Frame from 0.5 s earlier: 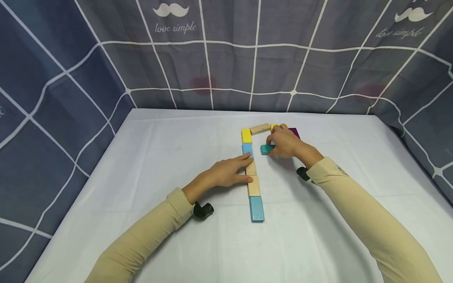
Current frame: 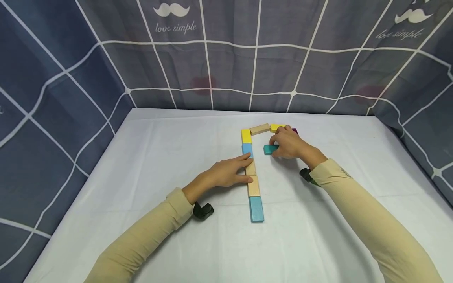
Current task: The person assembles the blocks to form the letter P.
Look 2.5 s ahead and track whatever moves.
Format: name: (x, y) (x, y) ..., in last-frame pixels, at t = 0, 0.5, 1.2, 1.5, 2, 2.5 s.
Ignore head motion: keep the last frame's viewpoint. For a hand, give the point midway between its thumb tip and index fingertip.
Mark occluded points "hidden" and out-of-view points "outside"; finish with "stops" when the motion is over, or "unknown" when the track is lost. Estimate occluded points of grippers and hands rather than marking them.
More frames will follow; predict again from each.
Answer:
small green cube: hidden (318, 180) (319, 178) (300, 167) (262, 149) (258, 150)
right hand: (271, 152) (288, 156) (317, 183) (299, 171) (260, 151) (255, 151)

